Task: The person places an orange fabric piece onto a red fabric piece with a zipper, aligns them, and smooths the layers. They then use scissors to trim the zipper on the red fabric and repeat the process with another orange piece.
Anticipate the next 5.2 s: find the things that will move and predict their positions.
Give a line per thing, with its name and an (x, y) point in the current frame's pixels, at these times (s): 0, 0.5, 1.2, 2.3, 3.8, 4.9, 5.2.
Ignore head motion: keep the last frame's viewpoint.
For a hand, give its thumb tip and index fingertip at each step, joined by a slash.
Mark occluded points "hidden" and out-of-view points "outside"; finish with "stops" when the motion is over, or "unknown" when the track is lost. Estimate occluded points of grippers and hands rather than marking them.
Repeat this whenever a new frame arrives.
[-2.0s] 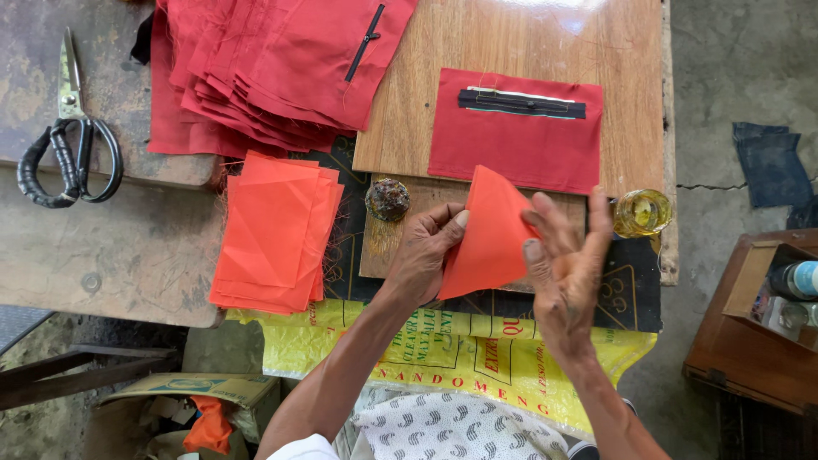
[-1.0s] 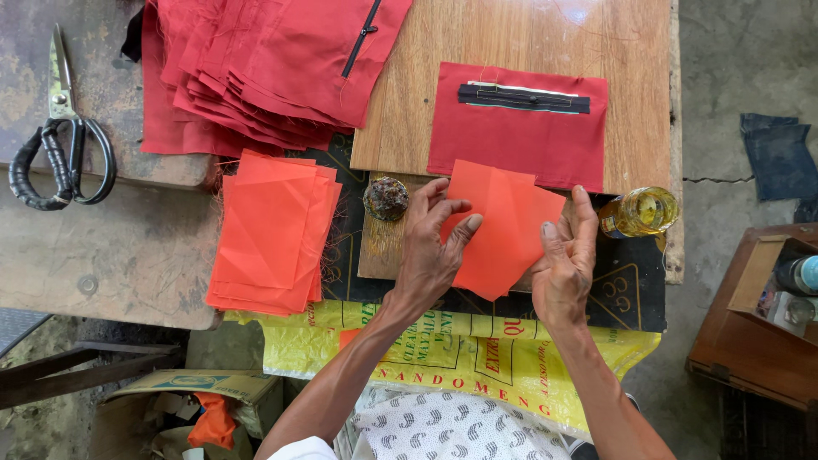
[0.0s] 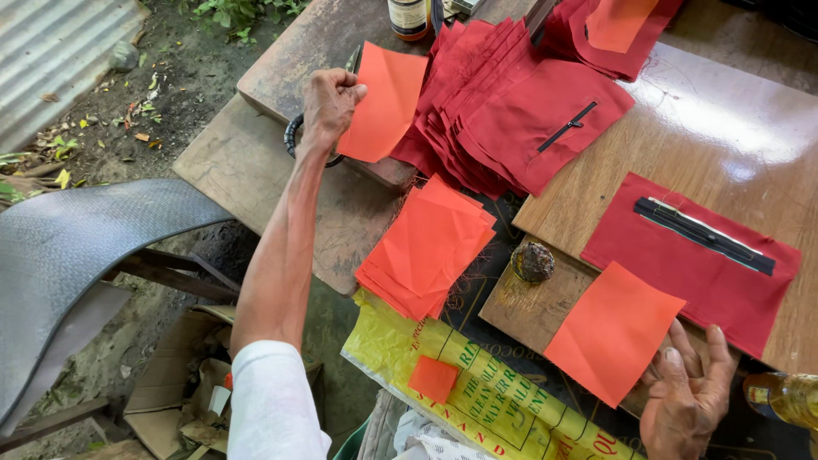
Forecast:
orange fabric piece: (613, 332) (644, 345) (745, 372) (696, 365) (699, 364) (694, 364) (697, 375)
orange fabric piece: (381, 102) (394, 137) stops
left hand: (363, 85)/(357, 82) (539, 225)/(538, 194) (734, 392)/(756, 318) (673, 364)/(716, 335) (673, 368)/(729, 335) (697, 347)/(728, 334) (689, 338)/(706, 352)
right hand: (673, 354)/(715, 332) (667, 365)/(753, 320) (778, 419)/outside outside outside/(705, 448) outside/(634, 400) outside

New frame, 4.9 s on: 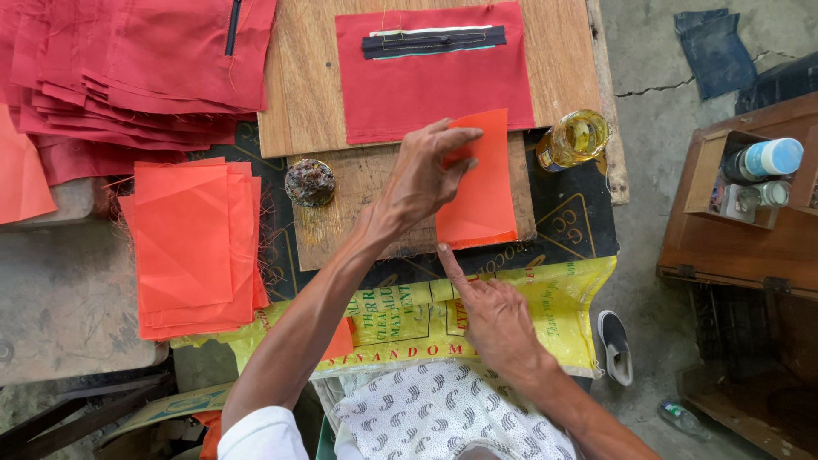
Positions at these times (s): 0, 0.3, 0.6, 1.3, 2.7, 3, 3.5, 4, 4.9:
orange fabric piece: (474, 179) (475, 191) (472, 216) (491, 203) (461, 204) (466, 206) (462, 209) (461, 207) (461, 219)
left hand: (468, 162)/(481, 133) (451, 163)/(470, 165) (425, 207)/(476, 198) (458, 224)/(453, 175) (417, 219)/(423, 180) (416, 215)/(421, 182) (410, 210)/(416, 182) (426, 204)/(413, 144) (449, 203)/(477, 191)
right hand: (479, 304)/(450, 248) (636, 181)/(604, 154) (609, 171)/(562, 145) (627, 156)/(606, 130) (502, 314)/(497, 235) (477, 301)/(466, 237) (454, 307)/(413, 251) (556, 294)/(530, 235) (609, 172)/(596, 161)

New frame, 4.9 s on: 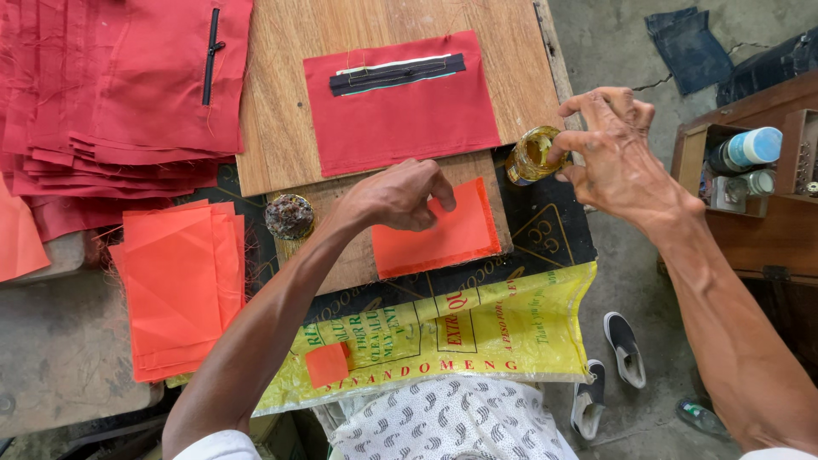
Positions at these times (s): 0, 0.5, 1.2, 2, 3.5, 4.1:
orange fabric piece: (435, 233) (437, 234) (446, 239) (482, 227) (446, 196) (458, 208)
left hand: (421, 219)/(447, 205) (421, 226)/(454, 209) (426, 240)/(460, 221) (466, 248)/(488, 198) (431, 208)/(427, 159) (440, 217)/(451, 186)
right hand: (568, 177)/(554, 167) (567, 183)/(551, 156) (591, 170)/(559, 165) (570, 171)/(558, 173) (492, 319)/(494, 246) (479, 329)/(469, 250)

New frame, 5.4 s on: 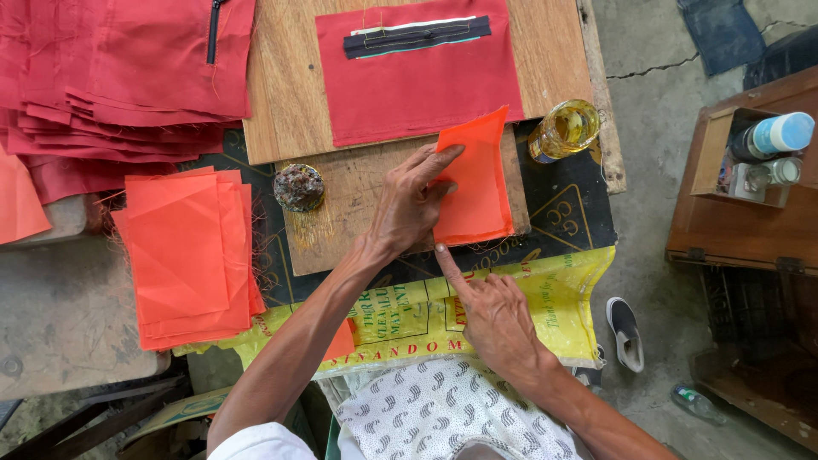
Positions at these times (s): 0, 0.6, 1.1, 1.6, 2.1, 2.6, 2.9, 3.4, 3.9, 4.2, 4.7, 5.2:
orange fabric piece: (473, 179) (471, 180) (471, 176) (468, 191) (471, 184) (540, 206) (531, 211) (441, 206) (430, 207) stops
left hand: (448, 186)/(460, 146) (448, 188)/(461, 148) (462, 167)/(456, 139) (438, 144)/(476, 145) (455, 136)/(489, 103) (500, 194)/(592, 152) (518, 192)/(547, 104) (393, 200)/(370, 156) (382, 205)/(356, 156) (388, 212)/(358, 152) (384, 210)/(360, 151) (381, 213)/(361, 150)
right hand: (484, 311)/(446, 246) (530, 297)/(501, 235) (479, 302)/(448, 247) (615, 162)/(570, 136) (622, 144)/(584, 125) (632, 169)/(597, 144) (712, 138)/(663, 136) (544, 250)/(526, 220) (516, 258)/(508, 191) (505, 282)/(517, 223) (470, 300)/(496, 237) (457, 316)/(457, 241)

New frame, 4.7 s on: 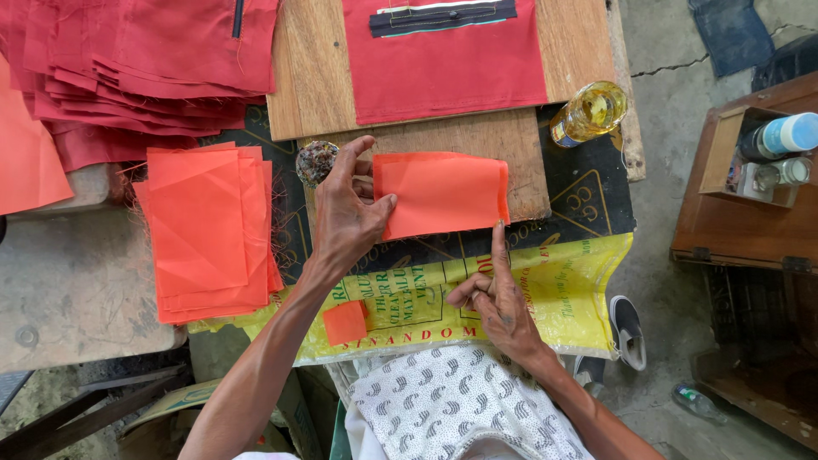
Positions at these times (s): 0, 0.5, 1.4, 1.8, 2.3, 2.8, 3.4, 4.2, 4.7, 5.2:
orange fabric piece: (441, 194) (439, 197) (438, 199) (438, 201) (444, 198) (455, 201) (494, 186) (494, 99) (461, 111) (452, 95)
left hand: (394, 196)/(371, 136) (390, 200)/(372, 135) (388, 203)/(372, 139) (386, 205)/(371, 140) (397, 217)/(372, 136) (411, 200)/(379, 129) (332, 141)/(309, 101) (431, 108)/(421, 55) (408, 106)/(384, 71) (401, 98)/(375, 74)
right hand: (476, 290)/(504, 227) (463, 305)/(466, 230) (430, 312)/(391, 244) (433, 308)/(406, 246) (591, 242)/(570, 198) (479, 271)/(519, 214) (527, 196)/(588, 108) (514, 70)/outside (515, 105)/(508, 42) (500, 70)/outside

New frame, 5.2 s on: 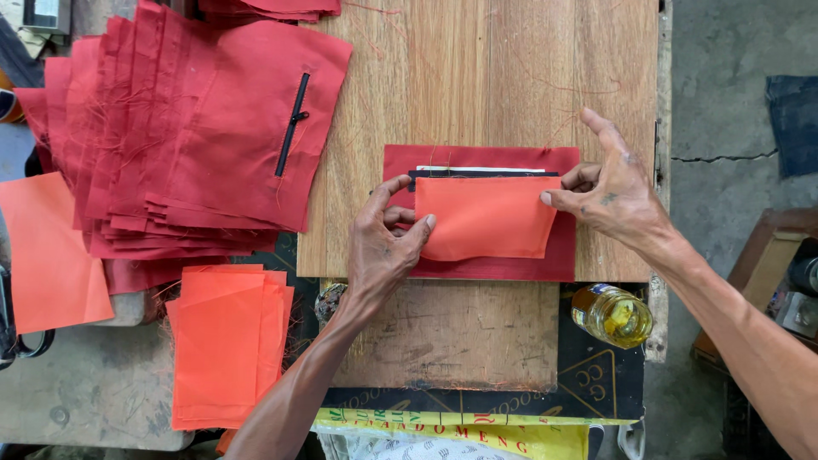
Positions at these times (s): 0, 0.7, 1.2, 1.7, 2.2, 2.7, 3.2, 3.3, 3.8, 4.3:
left hand: (430, 220)/(407, 177) (424, 209)/(398, 170) (425, 211)/(397, 172) (426, 213)/(395, 170) (420, 215)/(397, 179) (404, 208)/(406, 161) (399, 210)/(405, 167) (401, 210)/(405, 167) (406, 217)/(406, 169) (416, 252)/(407, 170)
right hand: (545, 198)/(588, 112) (555, 185)/(583, 113) (543, 181)/(578, 114) (542, 183)/(574, 116) (543, 186)/(576, 114) (540, 186)/(574, 113) (550, 179)/(580, 110) (571, 168)/(599, 103) (568, 199)/(564, 135) (528, 249)/(547, 148)

